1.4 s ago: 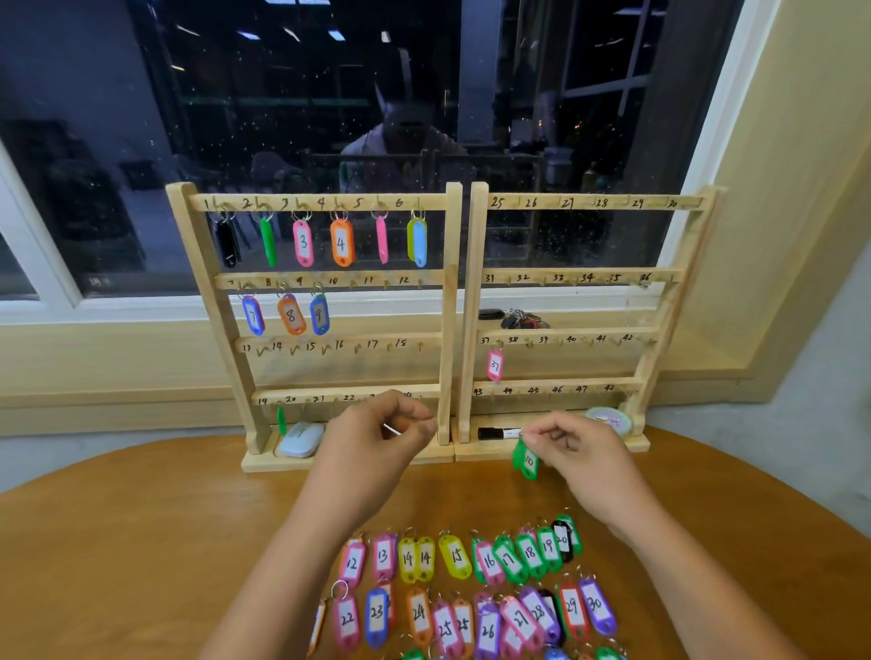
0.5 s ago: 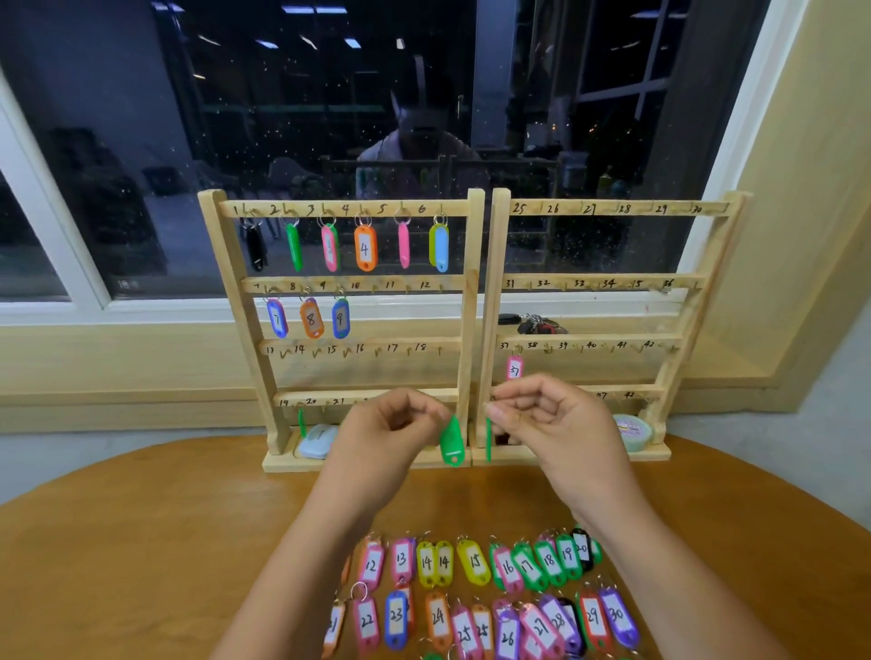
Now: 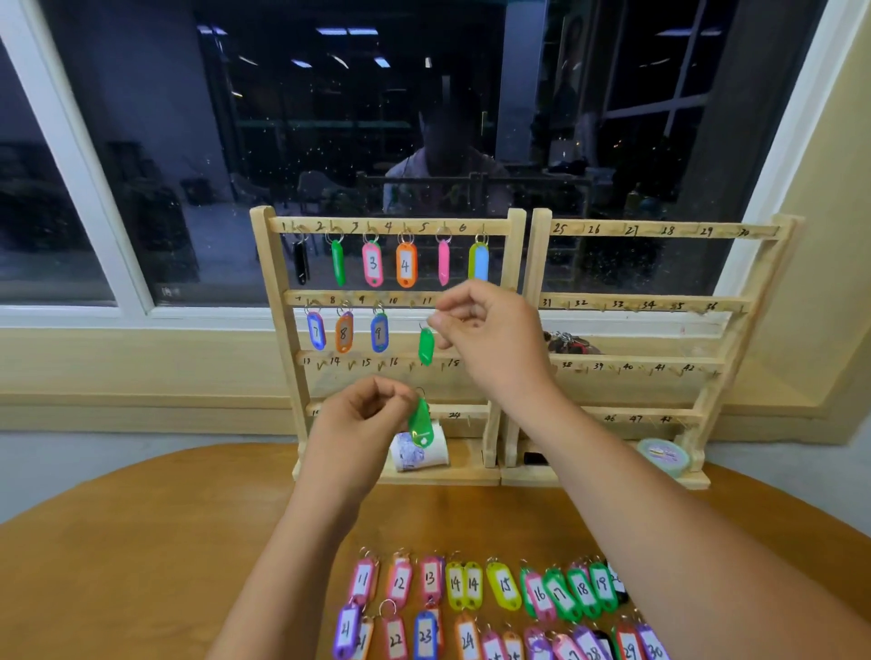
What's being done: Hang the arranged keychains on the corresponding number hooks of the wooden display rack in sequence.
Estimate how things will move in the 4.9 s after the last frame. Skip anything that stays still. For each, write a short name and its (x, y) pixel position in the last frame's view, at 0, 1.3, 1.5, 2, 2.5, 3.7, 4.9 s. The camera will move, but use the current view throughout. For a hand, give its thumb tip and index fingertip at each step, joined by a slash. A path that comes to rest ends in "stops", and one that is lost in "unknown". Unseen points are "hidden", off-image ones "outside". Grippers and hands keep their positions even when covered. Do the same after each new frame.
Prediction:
green key tag 10: (421, 422) hidden hidden (411, 336) stops
pink key tag 11: (363, 580) (363, 580) (363, 580) (363, 580) (363, 580) (403, 556) (449, 322)
orange key tag 11: hidden hidden hidden hidden hidden (422, 556) (412, 525)
left hand: (405, 398)/(416, 403) (404, 305)/(407, 312) (406, 307)/(411, 309) (388, 388)/(383, 383) (371, 542)/(368, 533) (400, 519)/(394, 503) (402, 500)/(397, 482)
right hand: (437, 315)/(438, 308) (499, 428)/(489, 422) (500, 430)/(488, 423) (489, 445)/(480, 439) (432, 520)/(424, 513) (401, 537)/(403, 521) (458, 295)/(452, 305)

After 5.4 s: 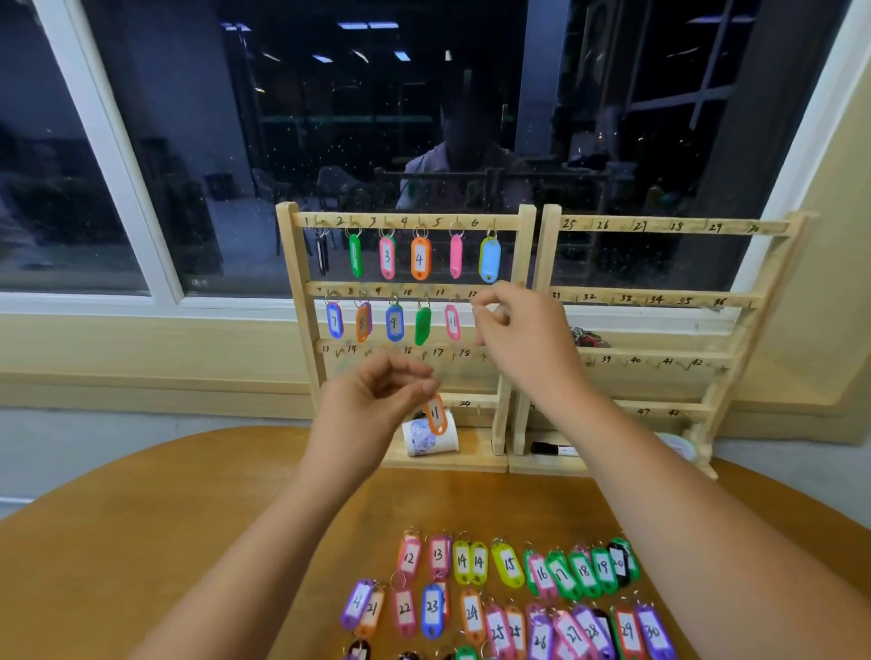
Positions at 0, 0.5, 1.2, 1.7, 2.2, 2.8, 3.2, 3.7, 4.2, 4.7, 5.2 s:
orange key tag 11: (435, 414) (460, 326) stops
pink key tag 12: (408, 555) (408, 555) (408, 555) (408, 555) (408, 555) (425, 531) (414, 516) (438, 499) (450, 470) (498, 405) (511, 294)
orange key tag 12: hidden hidden hidden hidden hidden hidden hidden (410, 512) (422, 512) (421, 518) (436, 491)
left hand: (430, 389)/(426, 376) (454, 300)/(447, 285) (448, 296)/(440, 287) (402, 502)/(399, 500) (419, 530)/(415, 523) (426, 489)/(418, 503) (415, 477)/(415, 489) (419, 474)/(426, 475) (425, 474)/(421, 475) (430, 485)/(426, 487) (443, 460)/(437, 462)
right hand: (481, 307)/(470, 307) (510, 414)/(503, 416) (498, 431)/(490, 436) (449, 496)/(445, 496) (425, 530)/(427, 522) (419, 509)/(425, 504) (415, 494)/(424, 501) (438, 473)/(430, 486) (450, 454)/(440, 462) (492, 395)/(492, 390) (511, 296)/(507, 298)

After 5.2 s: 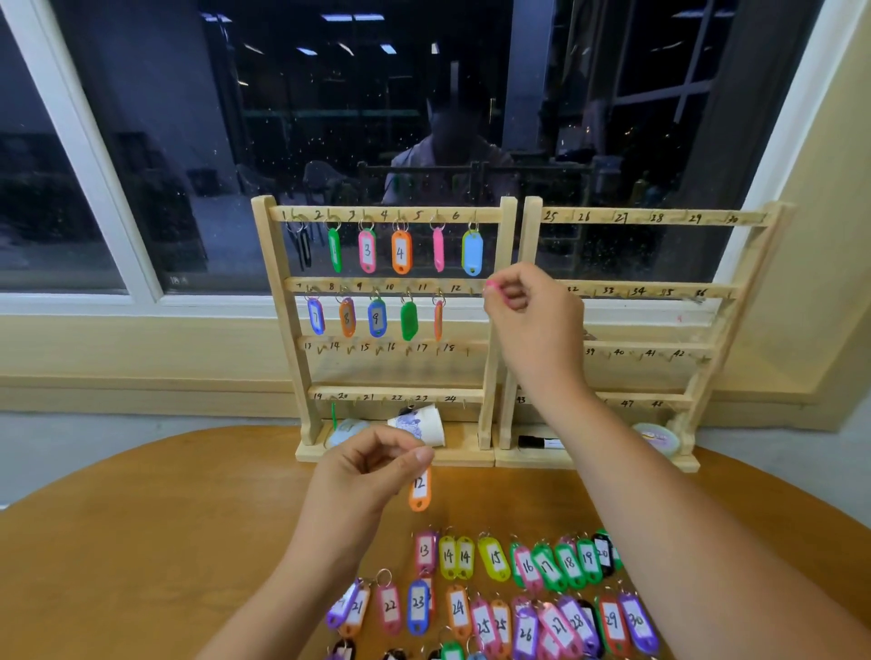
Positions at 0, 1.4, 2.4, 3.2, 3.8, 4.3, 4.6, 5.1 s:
pink key tag 12: (493, 287) (464, 321) (464, 321) hidden hidden hidden hidden hidden
orange key tag 12: (421, 487) (472, 319) stops
purple key tag 13: (425, 552) (425, 552) (425, 552) (425, 552) (381, 465) (314, 368) stops
pink key tag 13: hidden hidden hidden hidden (374, 491) (352, 484) (355, 482) (323, 451)
left hand: (425, 456)/(420, 458) (469, 284)/(466, 294) (400, 437)/(401, 436) (423, 528)/(417, 533) (363, 473)/(368, 481) (345, 459)/(347, 471) (347, 459)/(349, 466) (317, 436)/(321, 447)
right hand: (494, 289)/(489, 291) (493, 389)/(489, 384) (445, 468)/(441, 466) (427, 519)/(433, 523) (387, 435)/(390, 448) (319, 340)/(321, 355) (323, 339)/(323, 352) (360, 373)/(346, 370)

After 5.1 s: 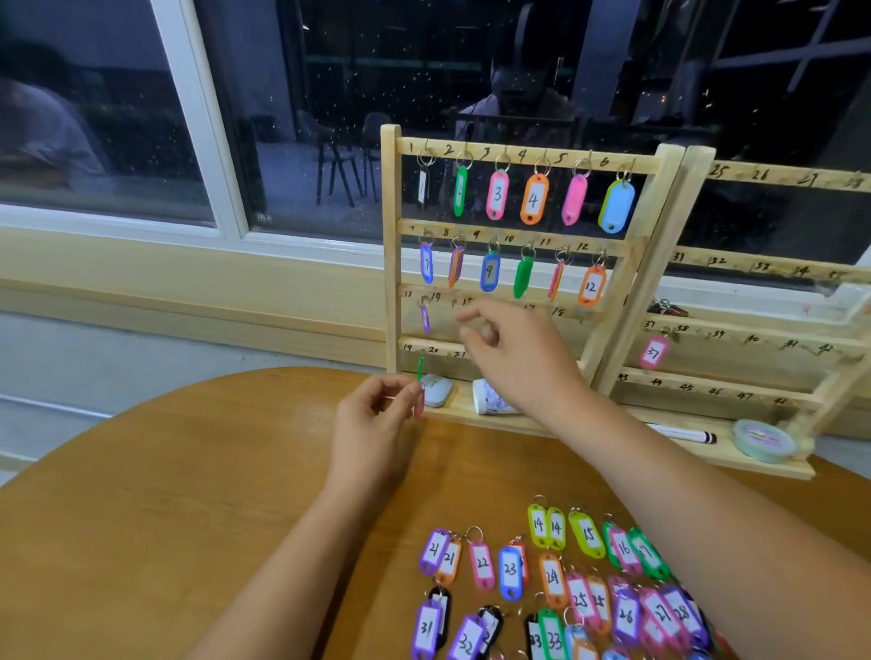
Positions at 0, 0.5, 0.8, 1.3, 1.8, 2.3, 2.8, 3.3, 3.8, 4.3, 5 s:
pink key tag 13: (418, 403) (420, 320) stops
yellow key tag 14: (557, 528) (557, 528) (557, 528) (557, 528) (557, 528) (555, 527) (555, 503) (483, 359) (458, 325) stops
yellow key tag 14: (538, 525) (538, 525) (538, 525) (538, 525) (538, 525) (537, 531) (537, 532) (496, 465) (475, 428) (463, 393) (453, 327)
left hand: (416, 387)/(420, 398) (414, 292)/(416, 293) (420, 290)/(420, 296) (485, 416)/(488, 418) (542, 495)/(538, 485) (535, 492)/(532, 492) (533, 499)/(527, 495) (511, 442)/(501, 445) (480, 399)/(470, 406) (470, 363)/(459, 374) (459, 292)/(448, 302)
right hand: (473, 327)/(457, 323) (536, 426)/(524, 432) (549, 434)/(539, 438) (558, 469)/(554, 477) (552, 505)/(553, 502) (552, 496)/(558, 505) (558, 476)/(559, 488) (496, 335)/(494, 347) (471, 298)/(460, 315) (554, 377)/(545, 382) (583, 514)/(579, 493)

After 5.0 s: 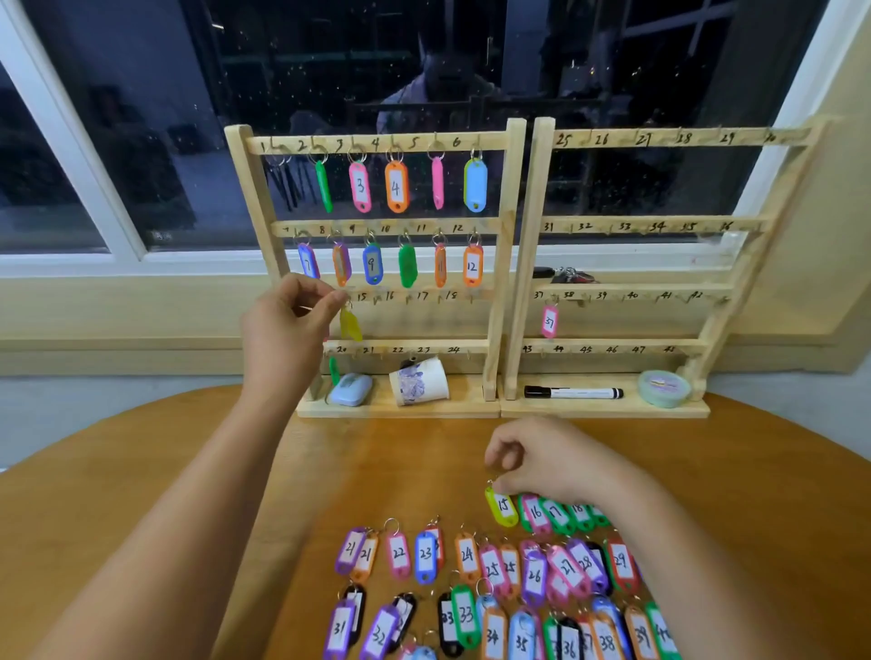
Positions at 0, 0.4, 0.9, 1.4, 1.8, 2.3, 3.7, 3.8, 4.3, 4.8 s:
yellow key tag 15: (501, 505) (501, 505) (493, 492) (472, 453) (473, 437) (471, 417) (380, 325) (380, 325) hidden hidden
yellow key tag 15: hidden hidden hidden hidden (466, 457) (451, 424) (369, 374) (371, 371) (376, 323) (388, 329)
left hand: (342, 289)/(335, 300) (344, 286)/(337, 298) (402, 366)/(399, 370) (459, 448)/(474, 434) (470, 442)/(471, 440) (454, 421)/(455, 405) (362, 346)/(361, 350) (364, 343)/(364, 347) (368, 293)/(368, 300) (378, 306)/(368, 323)
right hand: (494, 486)/(489, 467) (498, 489)/(488, 474) (493, 470)/(490, 475) (478, 427)/(477, 438) (472, 419)/(468, 428) (484, 393)/(477, 401) (422, 344)/(410, 341) (449, 371)/(435, 370) (504, 396)/(491, 395) (522, 445)/(517, 443)

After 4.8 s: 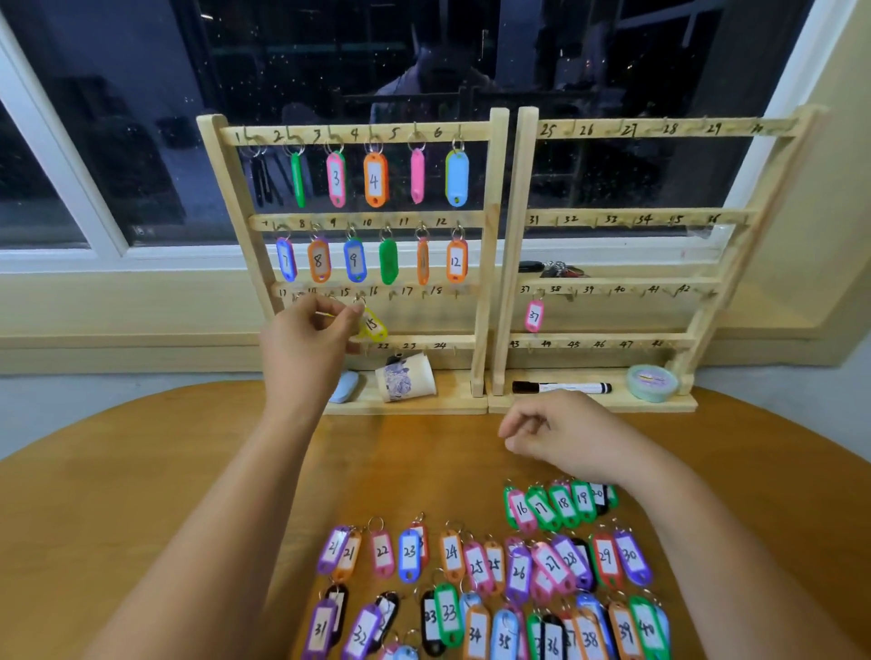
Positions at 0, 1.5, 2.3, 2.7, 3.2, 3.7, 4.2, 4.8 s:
pink key tag 16: (520, 509) (482, 457) (464, 418) (416, 338) (390, 316) (385, 319) (385, 319) hidden
green key tag 16: (509, 509) (479, 459) (428, 402) (402, 374) (393, 367) (402, 359) (401, 313) (395, 320)
left hand: (359, 301)/(350, 319) (474, 432)/(483, 428) (450, 411)/(445, 412) (384, 361)/(381, 368) (375, 358)/(369, 363) (385, 344)/(381, 347) (385, 286)/(384, 292) (421, 351)/(419, 356)
right hand: (507, 441)/(502, 440) (480, 424)/(478, 414) (466, 396)/(469, 384) (424, 316)/(424, 310) (403, 285)/(394, 283) (483, 361)/(476, 356) (527, 384)/(519, 386) (536, 483)/(527, 464)

